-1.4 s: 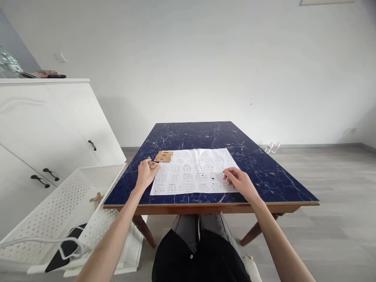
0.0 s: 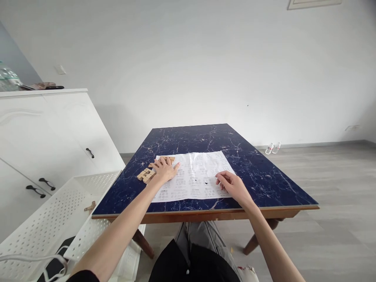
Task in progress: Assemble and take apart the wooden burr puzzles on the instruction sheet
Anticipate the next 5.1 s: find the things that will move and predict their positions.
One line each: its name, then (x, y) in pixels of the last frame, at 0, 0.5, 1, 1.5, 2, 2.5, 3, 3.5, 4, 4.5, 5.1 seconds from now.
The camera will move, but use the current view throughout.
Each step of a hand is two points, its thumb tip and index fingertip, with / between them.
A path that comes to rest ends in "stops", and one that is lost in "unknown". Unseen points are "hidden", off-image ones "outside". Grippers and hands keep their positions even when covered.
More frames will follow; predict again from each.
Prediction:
flat wooden puzzle piece with a long closed slot: (168, 158) (189, 165) (200, 177) (201, 177) (196, 169) (210, 175) stops
flat wooden puzzle piece with a side notch: (167, 167) (172, 167) (184, 176) (183, 179) (184, 179) (183, 179) (182, 178) (183, 179) (179, 168) (196, 176) (197, 178)
flat wooden puzzle piece with a slot and notch: (174, 166) (185, 168) (192, 179) (196, 178) stops
left hand: (180, 163)/(168, 157) (196, 174)/(189, 162) (194, 186)/(186, 162) (188, 186)/(180, 166) (189, 189)/(182, 167) (187, 179)/(182, 167) (192, 183)/(183, 173) (191, 185)/(177, 189) (180, 172)/(177, 171) (196, 181)/(191, 181) (197, 182)/(192, 184)
right hand: (217, 174)/(216, 179) (217, 173)/(217, 179) (202, 182)/(202, 179) (202, 178)/(203, 179) (199, 174)/(198, 178) (211, 181)/(209, 189) (210, 181)/(207, 188) (212, 182)/(208, 189) (211, 182)/(206, 188) (210, 182)/(203, 180) (209, 185)/(207, 174)

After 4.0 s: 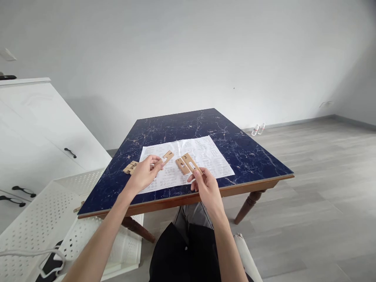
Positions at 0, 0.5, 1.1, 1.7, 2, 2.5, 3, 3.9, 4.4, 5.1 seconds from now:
flat wooden puzzle piece with a long closed slot: (192, 164) (192, 163) (192, 162) (189, 166) (187, 166) (183, 167) (174, 169) (172, 169) stops
flat wooden puzzle piece with a side notch: (164, 159) (182, 164) (182, 167) (180, 173) (179, 174) (179, 173) (177, 167) (176, 165) (178, 166) (175, 167)
left hand: (165, 163)/(162, 163) (179, 169)/(176, 170) (181, 171)/(177, 173) (180, 173)/(177, 176) (179, 172)/(176, 176) (178, 172)/(176, 176) (178, 172)/(174, 175) (176, 174)/(173, 175) stops
right hand: (195, 169)/(192, 175) (194, 169)/(188, 167) (194, 172)/(191, 161) (194, 177)/(189, 161) (192, 179)/(188, 161) (189, 181)/(184, 162) (180, 183)/(174, 166) (182, 182)/(173, 169) (183, 182)/(173, 170) (180, 183)/(170, 171)

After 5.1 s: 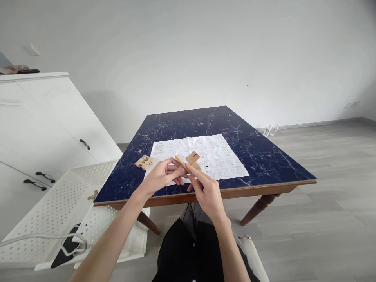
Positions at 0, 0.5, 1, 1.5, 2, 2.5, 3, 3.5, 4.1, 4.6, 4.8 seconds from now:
flat wooden puzzle piece with a long closed slot: (183, 165) (168, 168) (166, 170) (168, 171) (169, 174) (170, 177) (170, 177) (169, 178) (172, 171) stops
flat wooden puzzle piece with a side notch: (189, 161) (171, 165) (170, 167) (171, 169) (174, 172) (175, 173) stops
flat wooden puzzle piece with a slot and notch: (197, 167) (192, 164) (191, 163) (184, 151) (170, 160) (166, 167) (167, 167) (168, 170) (172, 176) stops
left hand: (189, 170)/(185, 170) (171, 170)/(167, 171) (169, 171)/(167, 171) (168, 173)/(168, 171) (168, 173)/(169, 171) (169, 173)/(170, 173) stops
right hand: (194, 178)/(184, 165) (197, 168)/(195, 166) (193, 166)/(195, 163) (190, 152)/(187, 150) (173, 152)/(172, 155) (165, 154)/(167, 161) (165, 157)/(166, 163) (166, 161)/(167, 166) (172, 168)/(170, 170) (171, 168)/(173, 171) (172, 166)/(174, 171)

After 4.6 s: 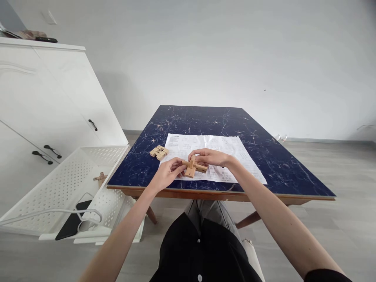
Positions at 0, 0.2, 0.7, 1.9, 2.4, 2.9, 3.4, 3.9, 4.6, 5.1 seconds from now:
flat wooden puzzle piece with a long closed slot: (192, 164) (194, 164) (201, 158) (240, 136) stops
flat wooden puzzle piece with a side notch: (197, 167) (197, 167) (204, 161) (241, 136) stops
flat wooden puzzle piece with a slot and notch: (191, 169) (192, 169) (200, 163) (239, 137) (241, 140) stops
small notched pale wooden bar: (156, 150) (156, 150) (156, 150) (156, 150) (156, 150) (157, 148) (166, 151) (199, 164) (196, 164) (194, 170)
small notched pale wooden bar: (163, 154) (163, 154) (163, 154) (163, 154) (163, 154) (164, 151) (173, 151) (207, 163) stops
small notched pale wooden bar: (159, 153) (159, 153) (159, 153) (159, 153) (159, 153) (160, 150) (169, 151) (202, 163) stops
left hand: (188, 166)/(187, 166) (188, 167)/(187, 167) (185, 164)/(186, 162) (186, 163)/(186, 165) (172, 155)/(172, 156) (167, 153)/(156, 142) (177, 155)/(169, 143) (211, 171)/(206, 155) (203, 174)/(197, 156) (202, 174)/(193, 166)
right hand: (191, 160)/(189, 163) (193, 159)/(191, 164) (203, 151)/(201, 157) (238, 138)/(245, 142) (221, 158)/(224, 164) (222, 158)/(223, 164) (222, 158)/(224, 164) (223, 158)/(223, 163) (221, 160)/(220, 164) (219, 162)/(218, 165)

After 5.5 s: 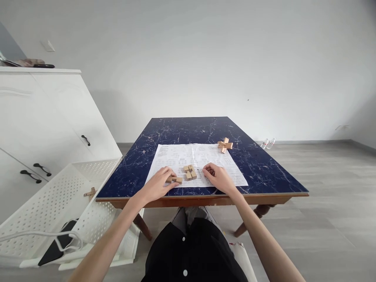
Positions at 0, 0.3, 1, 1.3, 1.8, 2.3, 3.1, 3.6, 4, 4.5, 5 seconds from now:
small notched pale wooden bar: (175, 180) (171, 170) (169, 168) (169, 168) (170, 168) (170, 169) (170, 168) (170, 168) (171, 167) stops
small notched pale wooden bar: (193, 172) (193, 172) (191, 171) (194, 171) (195, 166) (195, 166) (184, 171) (175, 170) (170, 169) stops
left hand: (181, 183)/(177, 180) (173, 170)/(172, 175) (173, 171)/(176, 170) (172, 171)/(176, 170) (172, 171)/(177, 169) (173, 172)/(177, 166) (173, 171)/(177, 168) (173, 171)/(177, 165) (173, 172)/(177, 168) stops
right hand: (204, 170)/(203, 173) (203, 170)/(203, 173) (194, 178)/(191, 174) (194, 179)/(192, 175) (196, 175)/(196, 170) (195, 174)/(196, 171) (180, 177)/(182, 167) (178, 170)/(177, 165) (173, 170)/(177, 167) stops

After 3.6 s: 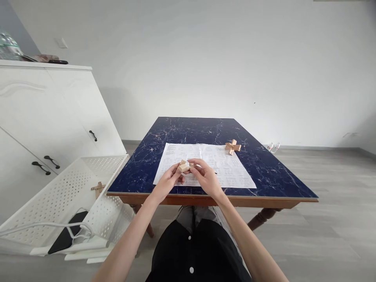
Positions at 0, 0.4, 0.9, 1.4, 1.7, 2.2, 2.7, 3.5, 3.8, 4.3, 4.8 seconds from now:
small notched pale wooden bar: (180, 166) (182, 165) (183, 164) (182, 162) (181, 162) (181, 161) (182, 163) (183, 165) (183, 173) stops
small notched pale wooden bar: (185, 168) (179, 166) (182, 165) (180, 164) (180, 164) (179, 162) (180, 162) (182, 164) (185, 168) stops
left hand: (184, 169)/(187, 163) (183, 169)/(186, 166) (183, 169)/(186, 165) (182, 168)/(186, 167) (181, 168)/(187, 164) (181, 167)/(187, 162) (184, 170)/(187, 162) (184, 171)/(187, 164) (181, 167)/(186, 166) (188, 179)/(187, 164) (188, 180)/(187, 164)
right hand: (190, 168)/(187, 163) (184, 167)/(187, 165) (185, 166)/(188, 165) (184, 166)/(188, 165) (184, 165)/(187, 164) (183, 164)/(186, 163) (183, 165)/(187, 164) (187, 166)/(187, 166) (187, 168)/(187, 171) stops

